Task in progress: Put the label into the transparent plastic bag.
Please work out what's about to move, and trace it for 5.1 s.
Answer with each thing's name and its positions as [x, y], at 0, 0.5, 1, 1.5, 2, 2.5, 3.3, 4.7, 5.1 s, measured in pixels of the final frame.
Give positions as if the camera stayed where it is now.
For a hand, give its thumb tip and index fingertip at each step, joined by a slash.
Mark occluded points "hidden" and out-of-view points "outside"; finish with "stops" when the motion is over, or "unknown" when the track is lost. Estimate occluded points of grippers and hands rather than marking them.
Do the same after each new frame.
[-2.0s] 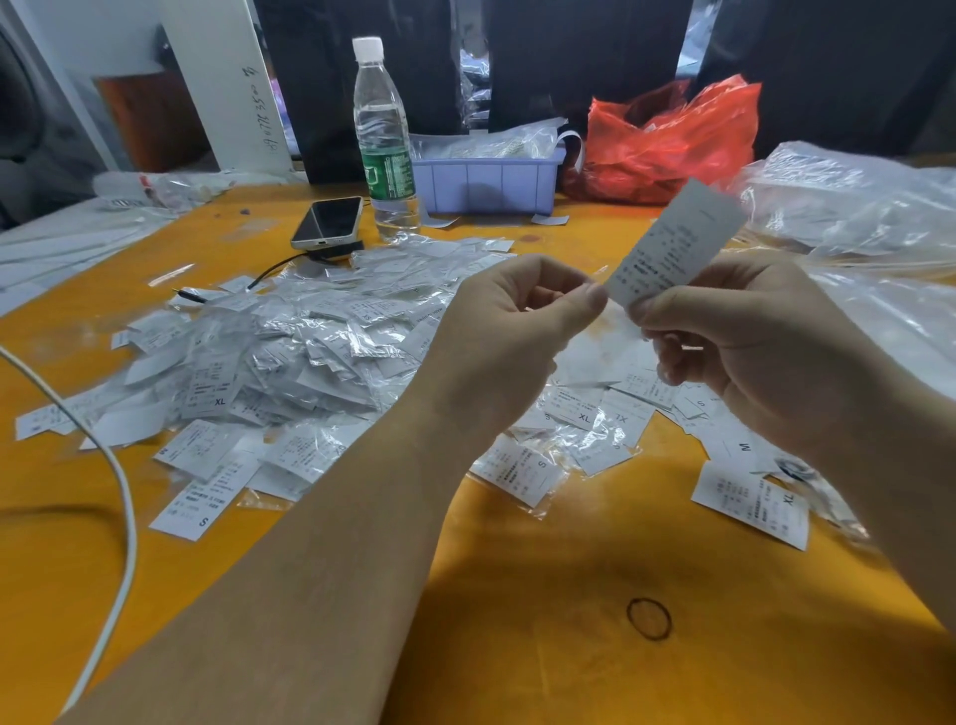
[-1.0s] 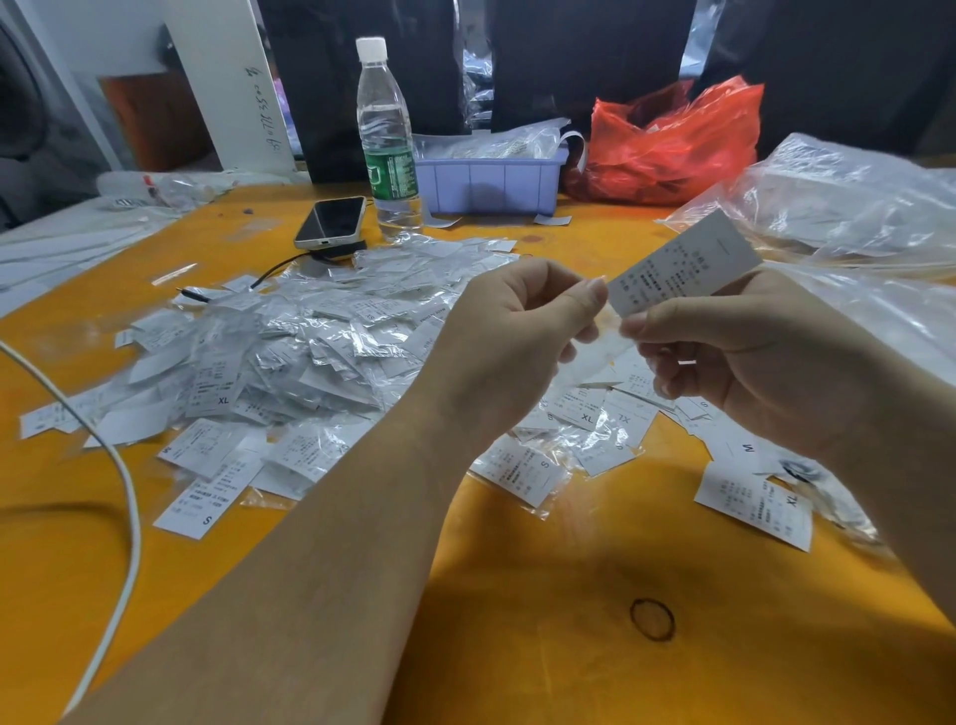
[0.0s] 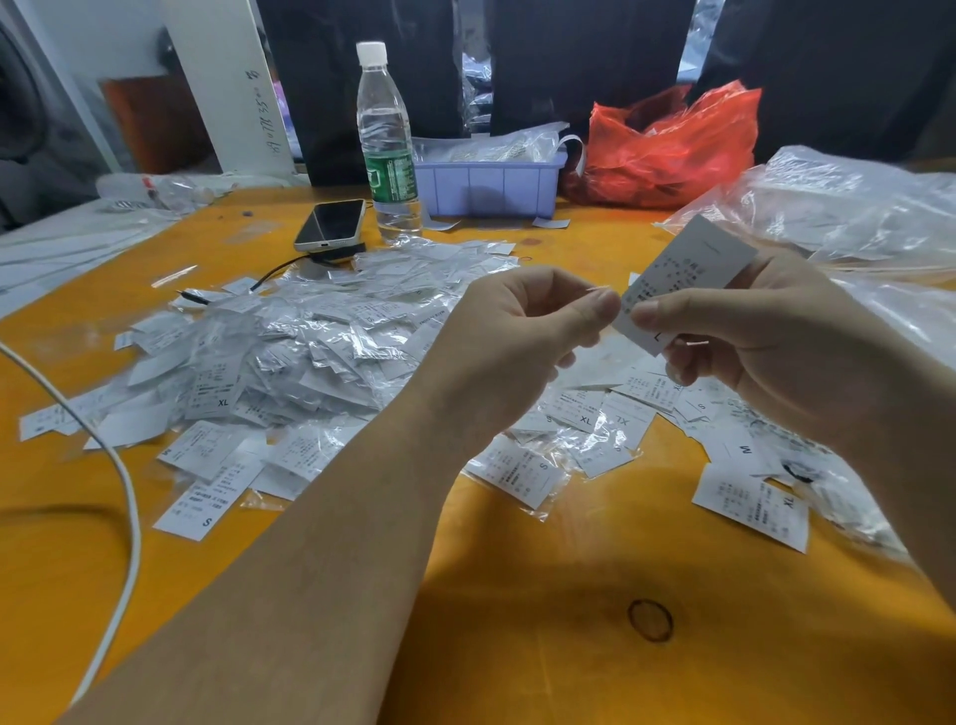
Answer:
white label marked L: [683, 280] [685, 271] [687, 283] [695, 270] [720, 247] [696, 272] [690, 276] [667, 277] [657, 283]
left hand: [617, 295]/[612, 315] [628, 324]/[626, 322] [627, 318]/[632, 322] [636, 330]/[634, 337] [629, 322]/[618, 330] [631, 322]/[615, 337] [629, 320]/[604, 332] [610, 317]/[613, 329] [589, 300]/[600, 320]
right hand: [626, 335]/[629, 322] [629, 318]/[631, 318] [649, 337]/[638, 334] [649, 318]/[642, 324] [658, 301]/[669, 299] [644, 335]/[642, 326] [629, 339]/[624, 331] [623, 323]/[605, 319] [634, 308]/[621, 309]

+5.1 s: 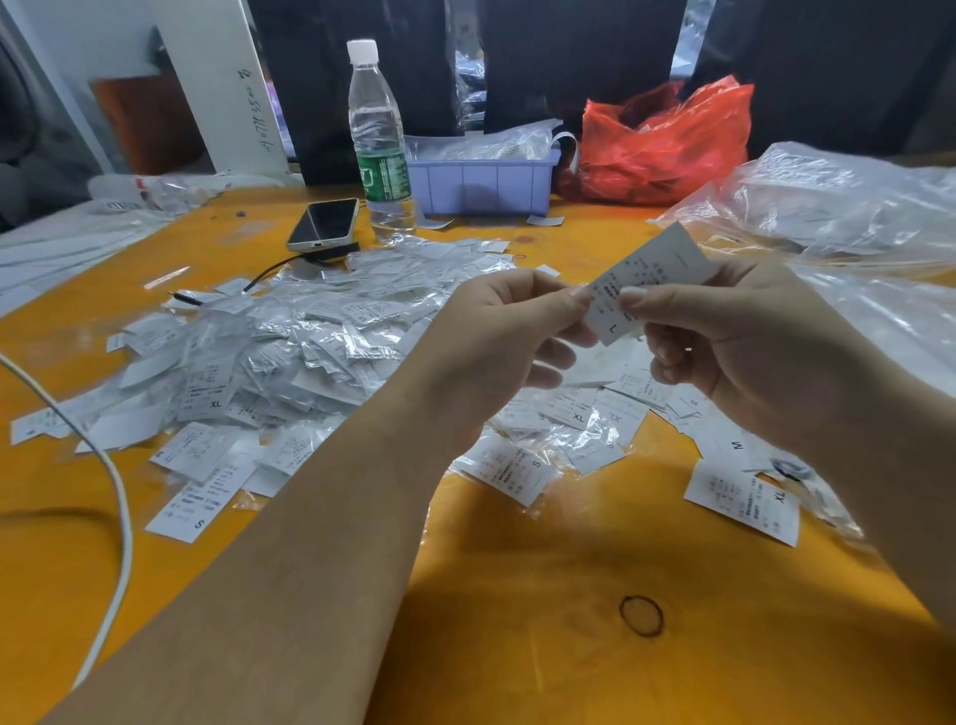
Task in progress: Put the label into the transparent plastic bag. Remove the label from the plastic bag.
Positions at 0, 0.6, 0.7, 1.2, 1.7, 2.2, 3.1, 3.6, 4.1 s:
white label marked L: [647, 281] [598, 322] [595, 325] [572, 350] hidden hidden hidden hidden hidden
small clear plastic bag: [580, 338] [578, 340] [578, 340] [568, 353] hidden hidden hidden hidden hidden
white label marked XL: hidden hidden hidden hidden hidden [588, 387] [595, 356] [627, 362] [641, 370]
left hand: [580, 299]/[591, 318] [583, 299]/[588, 318] [583, 299]/[586, 317] [583, 300]/[586, 313] [516, 356]/[514, 344] [556, 362]/[553, 345] [579, 337]/[601, 342] [635, 321]/[629, 310] [647, 374]/[689, 318]
right hand: [624, 306]/[611, 308] [614, 300]/[612, 307] [618, 294]/[616, 299] [608, 318]/[599, 321] [630, 367]/[613, 348] [603, 403]/[605, 403] [600, 361]/[591, 356] [629, 318]/[611, 323] [674, 329]/[637, 317]

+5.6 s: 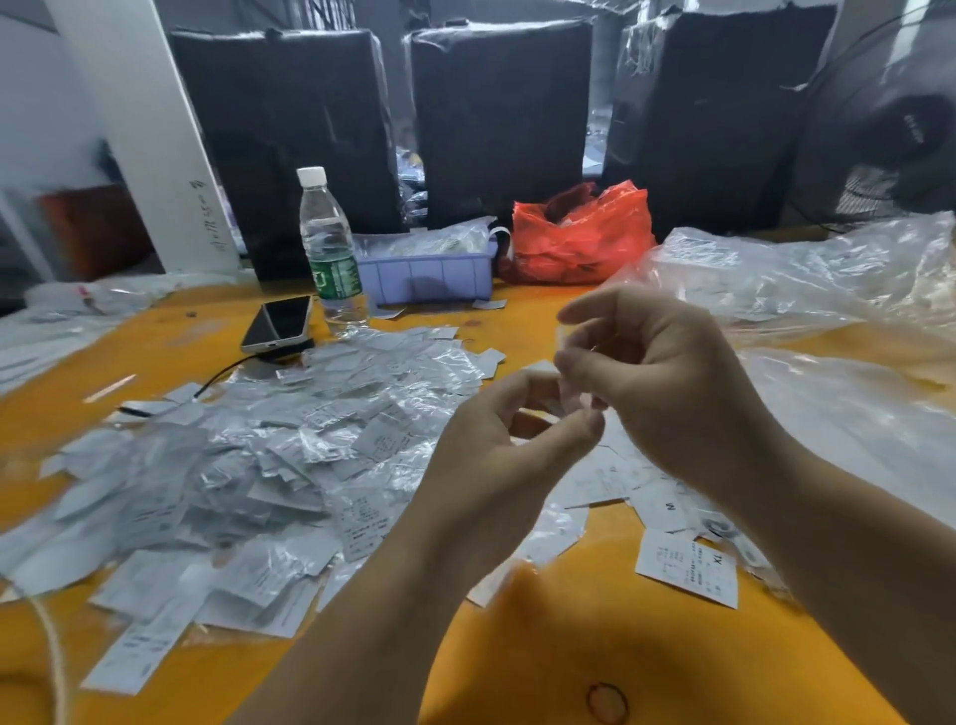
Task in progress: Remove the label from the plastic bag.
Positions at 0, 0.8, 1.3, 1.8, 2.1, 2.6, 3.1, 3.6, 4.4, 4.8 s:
small clear plastic bag: [574, 374] [570, 403] [557, 419] [564, 407] [568, 414] [553, 418] [570, 402] [550, 416] [564, 398] [584, 404]
left hand: [605, 410]/[606, 395] [544, 419]/[567, 433] [554, 390]/[563, 421] [555, 386]/[557, 412] [507, 381]/[517, 359] [530, 381]/[553, 413] [576, 426]/[586, 450] [541, 380]/[545, 424] [516, 379]/[533, 388] [509, 396]/[525, 358]
right hand: [555, 353]/[555, 318] [564, 405]/[567, 403] [552, 433]/[537, 407] [561, 419]/[539, 420] [560, 422]/[566, 426] [554, 445]/[533, 410] [573, 401]/[573, 380] [555, 452]/[525, 407] [570, 411]/[569, 411] [574, 427]/[591, 418]

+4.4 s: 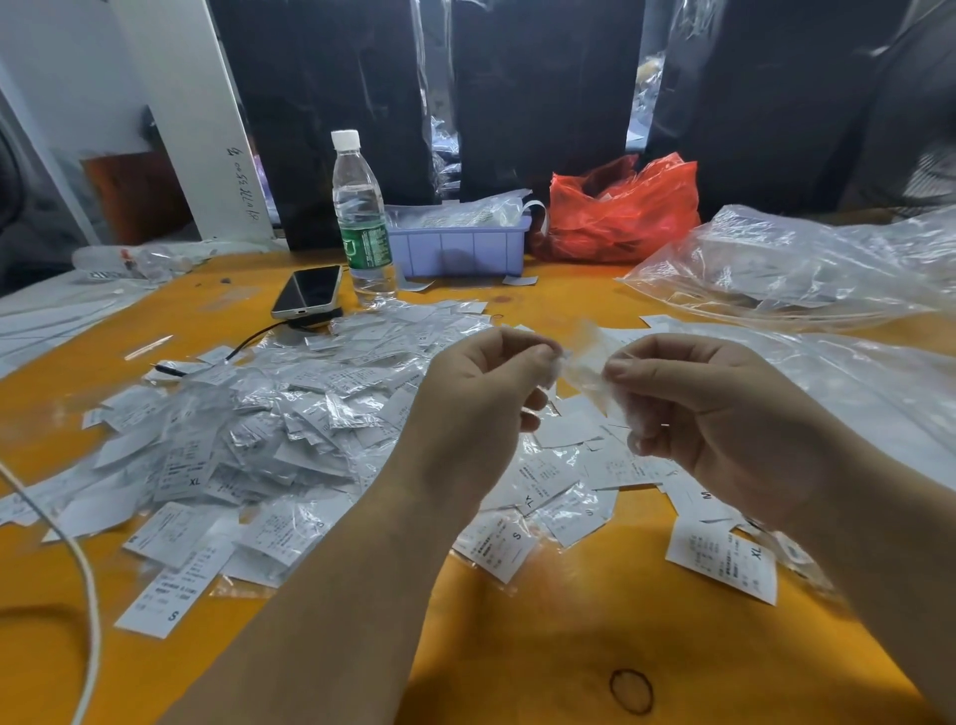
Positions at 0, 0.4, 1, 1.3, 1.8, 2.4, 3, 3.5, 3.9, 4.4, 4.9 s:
white label marked XL: hidden [539, 362] [545, 365] [553, 356] [567, 366] [576, 362] [629, 397] [596, 388] hidden hidden hidden
small clear plastic bag: [602, 374] [624, 380] [629, 407] [631, 407] [622, 406] [620, 402] [632, 402] [600, 389] hidden hidden hidden
white label marked XL: hidden hidden hidden hidden hidden hidden hidden hidden [616, 460] [608, 398] [596, 403]
left hand: [551, 352]/[568, 362] [542, 369]/[562, 329] [565, 379]/[560, 316] [572, 373]/[542, 306] [583, 373]/[564, 369] [546, 343]/[544, 352] [585, 358]/[601, 369] [557, 371]/[569, 360] [500, 418]/[516, 409] [578, 385]/[570, 383] [581, 411]/[609, 411]
right hand: [609, 386]/[607, 387] [612, 404]/[632, 395] [595, 418]/[632, 411] [600, 426]/[600, 405] [594, 398]/[590, 396] [600, 392]/[592, 394] [607, 382]/[589, 379] [613, 347]/[601, 360] [606, 443]/[578, 422] [592, 422]/[591, 403] [738, 394]/[687, 384]

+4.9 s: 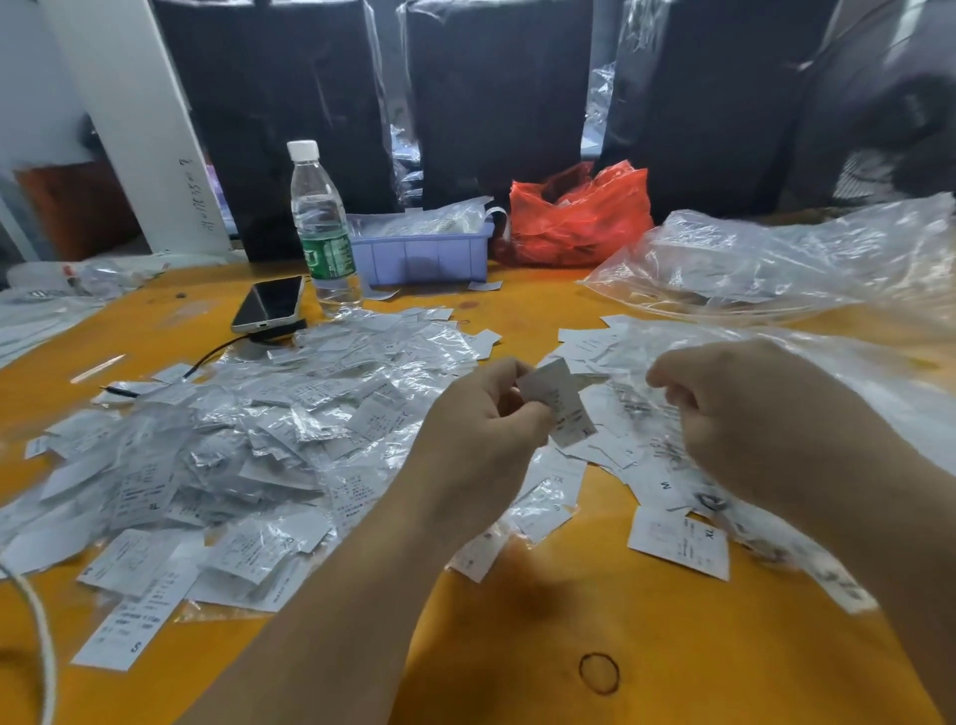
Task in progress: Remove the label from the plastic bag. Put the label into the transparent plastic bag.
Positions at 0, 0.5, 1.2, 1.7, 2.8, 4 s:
white label marked XL: [557, 402] [643, 466] [620, 459] hidden hidden [477, 324]
small clear plastic bag: hidden hidden hidden [619, 392] [551, 383] [551, 363]
left hand: [543, 410]/[569, 409] [630, 456]/[643, 481] [599, 437]/[611, 470] [518, 402]/[539, 353] [551, 378]/[541, 410] [486, 331]/[456, 304]
right hand: [687, 387]/[641, 380] [723, 479]/[699, 442] [690, 459]/[667, 398] [612, 398]/[614, 339] [555, 378]/[545, 382] [546, 387]/[573, 406]

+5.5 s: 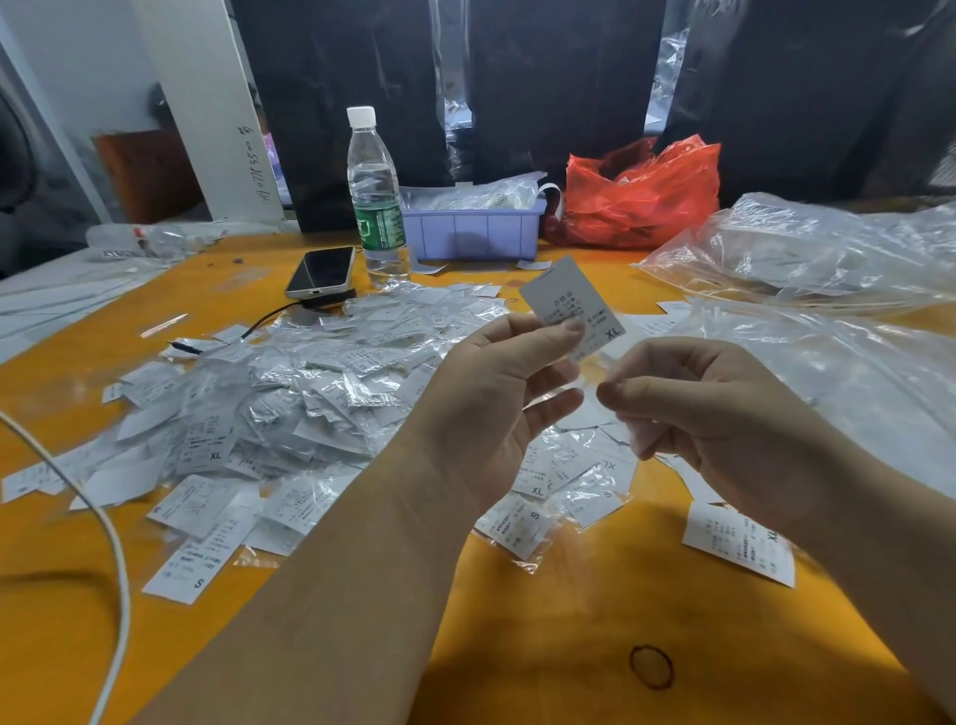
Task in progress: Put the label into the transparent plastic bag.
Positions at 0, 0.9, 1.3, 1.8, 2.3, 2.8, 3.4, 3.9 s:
white label marked XL: [572, 308] [604, 337] [624, 369] [633, 396] hidden hidden hidden hidden
white label marked XL: hidden hidden hidden hidden hidden [627, 460] [609, 380] [652, 404]
left hand: [591, 331]/[575, 316] [548, 291]/[589, 297] [590, 303]/[618, 332] [600, 347]/[621, 344] [530, 420]/[542, 392] [552, 414]/[560, 392] [611, 386]/[641, 375] [665, 394]/[697, 385]
right hand: [605, 406]/[611, 412] [598, 392]/[598, 390] [590, 392]/[599, 394] [618, 382]/[596, 388] [629, 424]/[624, 408] [642, 415]/[640, 438] [640, 347]/[633, 364] [768, 390]/[721, 379]

